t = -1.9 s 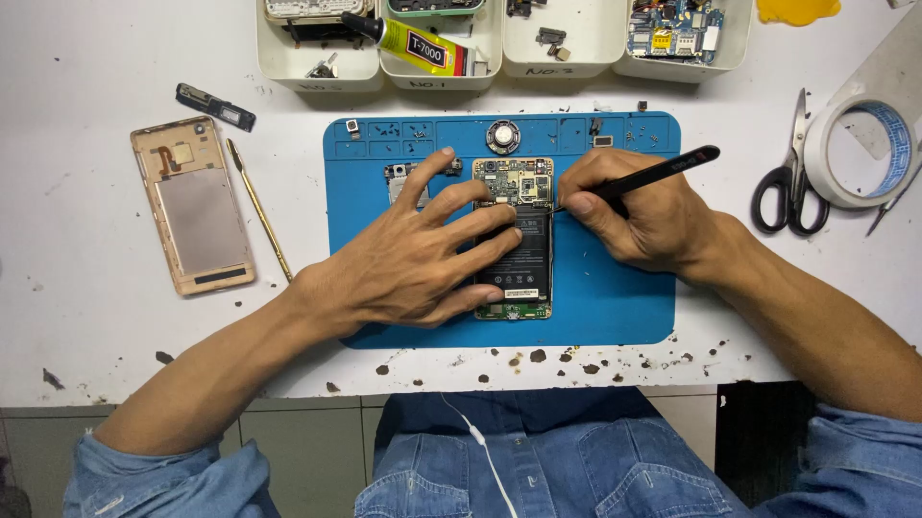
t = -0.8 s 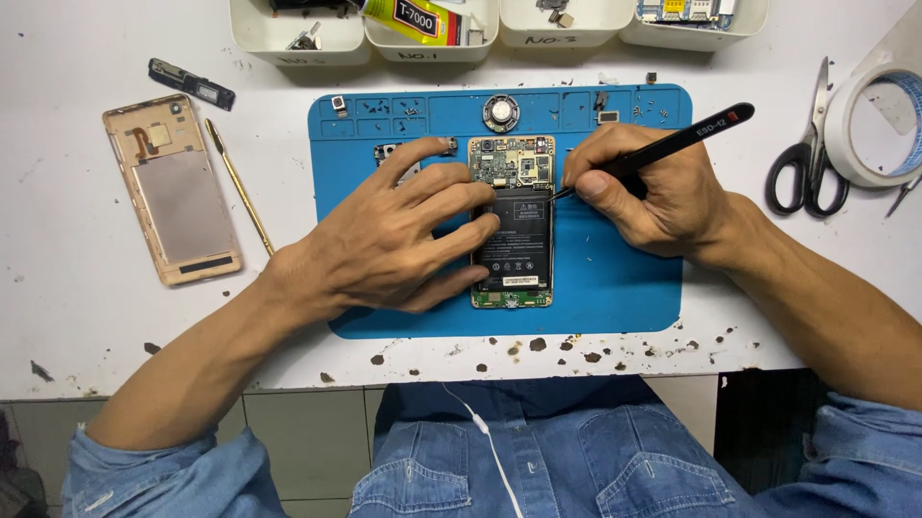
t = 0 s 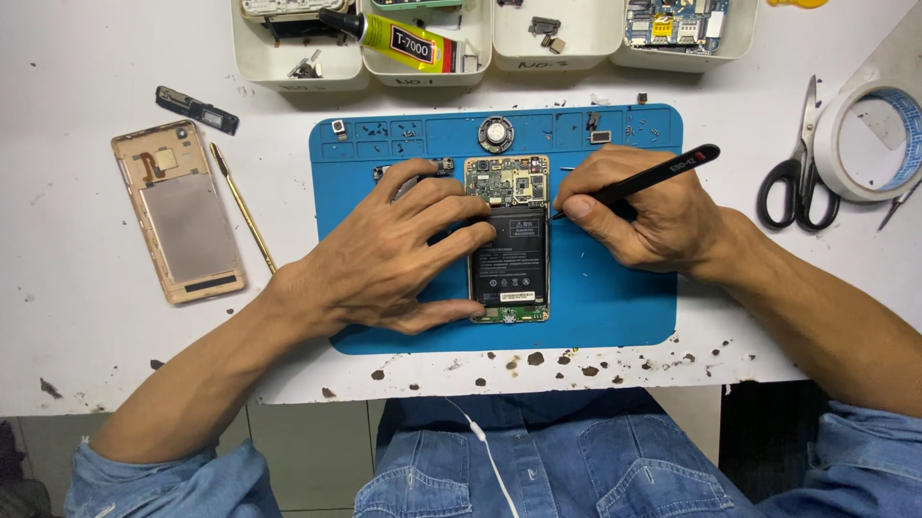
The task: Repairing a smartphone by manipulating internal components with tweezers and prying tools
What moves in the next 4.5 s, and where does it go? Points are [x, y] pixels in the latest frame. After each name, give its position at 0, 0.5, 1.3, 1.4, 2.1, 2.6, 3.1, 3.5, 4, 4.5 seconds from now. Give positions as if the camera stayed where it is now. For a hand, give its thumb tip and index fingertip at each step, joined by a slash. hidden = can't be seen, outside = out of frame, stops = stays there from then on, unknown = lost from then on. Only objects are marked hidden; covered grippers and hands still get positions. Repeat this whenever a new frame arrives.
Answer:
black ESD tweezers: [640, 181] [648, 166] [645, 169] [644, 170] [615, 177] [610, 197] [628, 205] [618, 221] [610, 214] [611, 209]
left hand: [490, 315]/[486, 233] [488, 313]/[489, 232] [492, 313]/[485, 239] [491, 314]/[483, 242] [495, 353]/[511, 295] [317, 364]/[334, 377] [241, 290]/[227, 301] [427, 226]/[425, 141] [418, 216]/[408, 148] [417, 217]/[417, 157]
right hand: [568, 203]/[561, 206] [577, 190]/[569, 198] [575, 195]/[566, 199] [575, 195]/[566, 199] [564, 225]/[567, 181] [592, 258]/[618, 243] [610, 255]/[607, 208] [603, 256]/[583, 167] [602, 254]/[582, 173] [603, 244]/[583, 170]

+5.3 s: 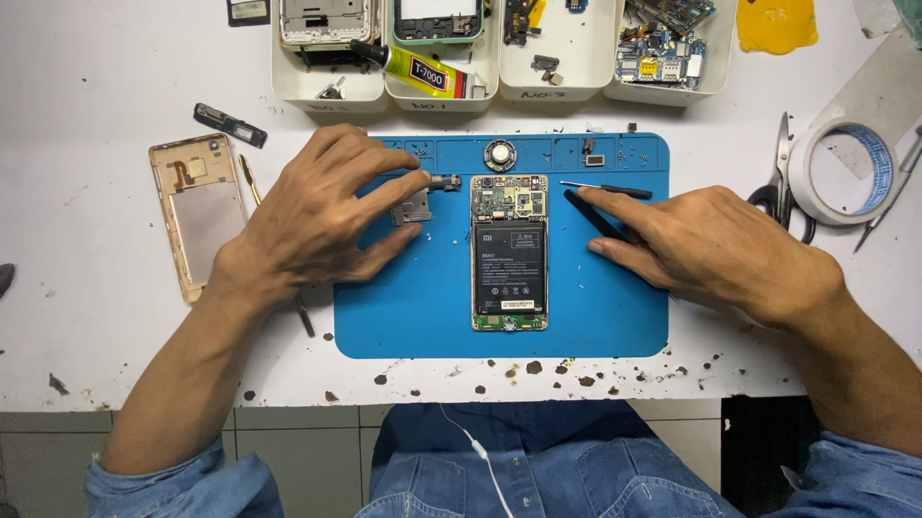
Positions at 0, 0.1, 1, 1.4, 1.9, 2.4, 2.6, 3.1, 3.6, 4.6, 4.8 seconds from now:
left hand: [423, 227]/[426, 176] [423, 225]/[426, 179] [422, 226]/[424, 177] [419, 223]/[429, 178] [416, 218]/[428, 182] [414, 219]/[428, 183] [414, 220]/[428, 181] [417, 220]/[428, 180] [419, 221]/[420, 184] [470, 277]/[474, 209] [473, 284]/[480, 216]
right hand: [602, 255]/[581, 188] [602, 254]/[579, 186] [602, 242]/[581, 186] [603, 241]/[580, 183] [603, 241]/[583, 185] [603, 241]/[581, 184] [602, 240]/[581, 185] [602, 241]/[582, 184] [605, 240]/[585, 184] [555, 269]/[543, 201] [554, 269]/[544, 202]

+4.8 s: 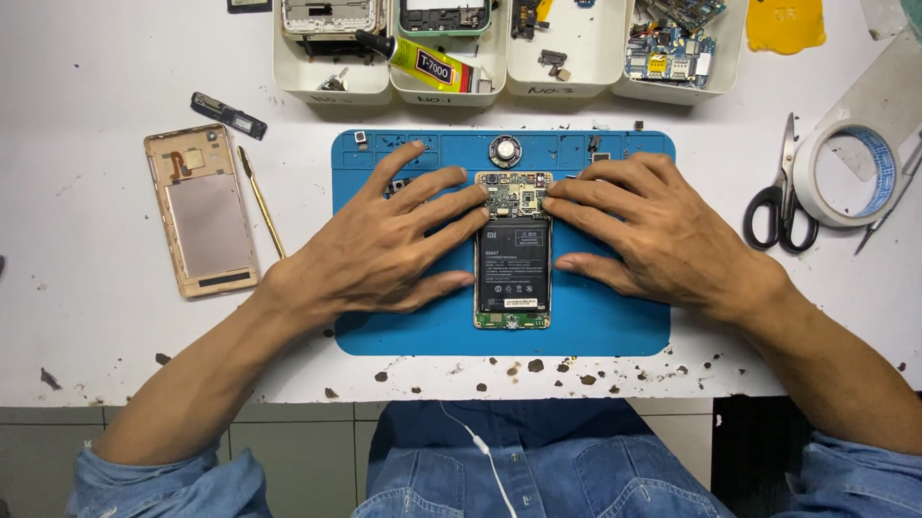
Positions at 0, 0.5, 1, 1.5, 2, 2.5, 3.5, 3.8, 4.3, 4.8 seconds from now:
black ESD tweezers: hidden hidden [611, 227] [667, 158] [650, 174] [646, 187] [649, 184] [677, 175] [675, 326] [648, 353]
left hand: [476, 281]/[484, 213] [481, 282]/[486, 213] [483, 282]/[486, 213] [484, 280]/[486, 213] [483, 280]/[486, 214] [507, 290]/[526, 213] [507, 290]/[522, 213] [509, 291]/[522, 212] [506, 339]/[534, 274] [506, 330]/[532, 280]
right hand: [558, 267]/[548, 199] [574, 248]/[559, 189] [620, 258]/[654, 261] [617, 181]/[624, 159] [598, 193]/[607, 178] [595, 203]/[603, 190] [596, 199]/[611, 186] [620, 193]/[630, 174] [620, 319]/[631, 309] [603, 335]/[612, 334]

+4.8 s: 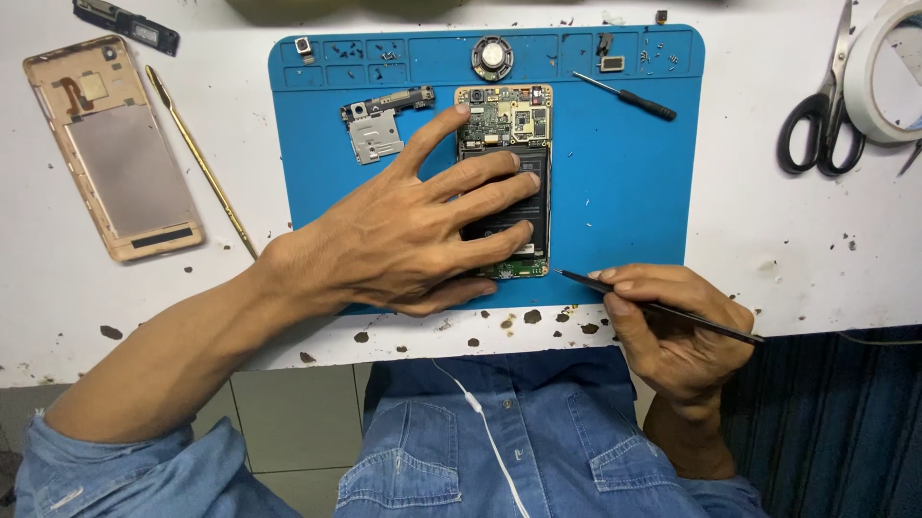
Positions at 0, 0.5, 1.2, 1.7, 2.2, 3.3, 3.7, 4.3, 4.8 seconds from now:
black ESD tweezers: [660, 307] [658, 309] [654, 309] [684, 300] [675, 302] [668, 306] [661, 303] stops
left hand: [498, 287]/[528, 229] [499, 286]/[526, 229] [499, 286]/[526, 229] [507, 296]/[549, 214] [500, 307]/[567, 169] [511, 297]/[561, 199] [510, 293]/[564, 214] [508, 288]/[553, 219] [511, 290]/[553, 222]
right hand: [609, 287]/[619, 286] [607, 287]/[620, 286] [602, 289]/[617, 286] [632, 288]/[640, 278] [622, 290]/[636, 280] [614, 290]/[629, 282] [611, 285]/[625, 280] stops

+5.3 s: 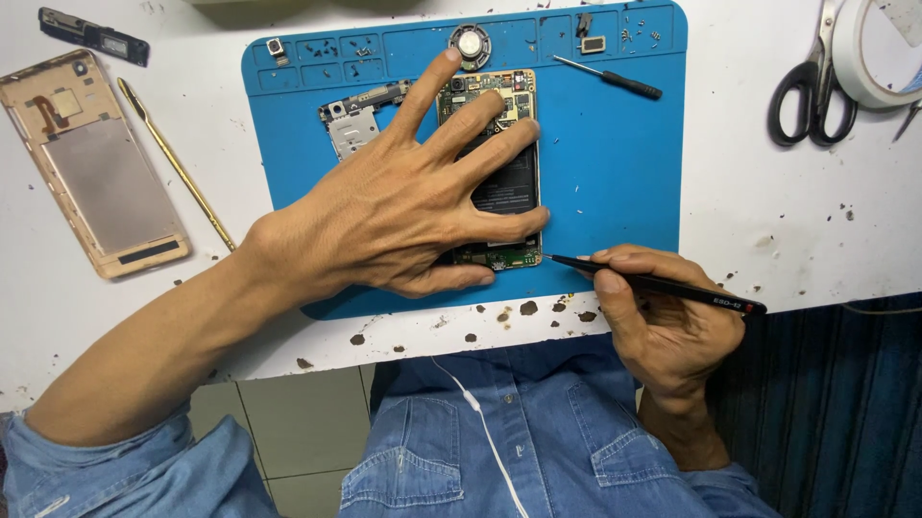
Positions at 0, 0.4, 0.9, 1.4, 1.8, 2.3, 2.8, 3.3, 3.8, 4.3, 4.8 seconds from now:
black ESD tweezers: [655, 283] [650, 300] [644, 310] [641, 309] [639, 312] [635, 319] [637, 321] [601, 351] [650, 315] [637, 315] [649, 314]
left hand: [502, 285]/[542, 213] [502, 286]/[548, 217] [498, 281]/[533, 208] [500, 285]/[540, 217] [500, 282]/[547, 216] [500, 274]/[532, 215] [502, 271]/[537, 232] stops
right hand: [602, 270]/[618, 262] [596, 282]/[613, 272] [594, 289]/[613, 286] [590, 286]/[601, 285] [584, 290]/[598, 286] [579, 294]/[593, 290] [578, 295]/[592, 291] [567, 335]/[561, 313] [601, 291]/[614, 286] [584, 292]/[596, 289] [592, 295]/[606, 289]

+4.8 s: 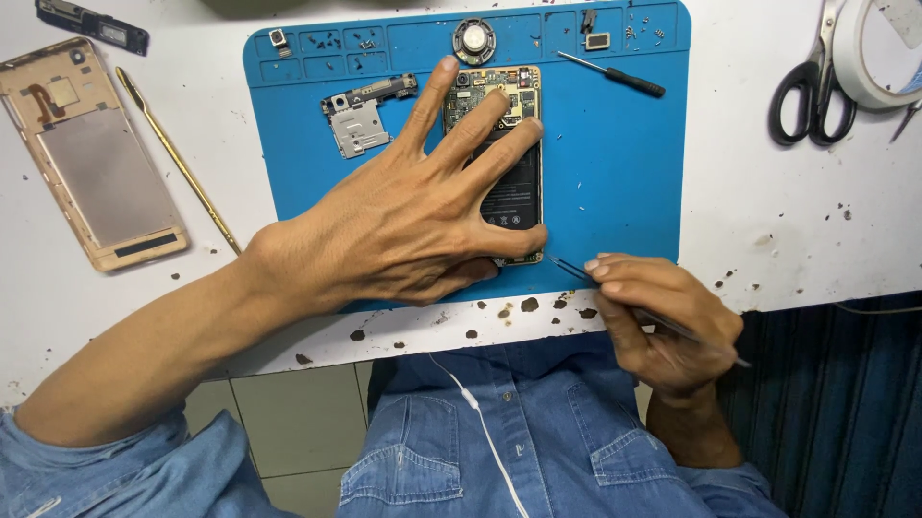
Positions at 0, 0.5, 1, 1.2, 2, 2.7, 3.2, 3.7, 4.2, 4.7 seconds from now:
black ESD tweezers: [651, 311] [672, 272] [668, 260] [665, 253] [660, 207] [638, 180] [617, 163] [697, 173] [653, 240] [613, 303]
right hand: [594, 292]/[608, 285] [609, 269]/[618, 259] [627, 272]/[612, 256] [623, 271]/[609, 253] [610, 252]/[597, 233] [597, 227]/[582, 208] [573, 210]/[567, 189] [645, 216]/[649, 182] [622, 291]/[600, 270] [563, 278]/[557, 253]

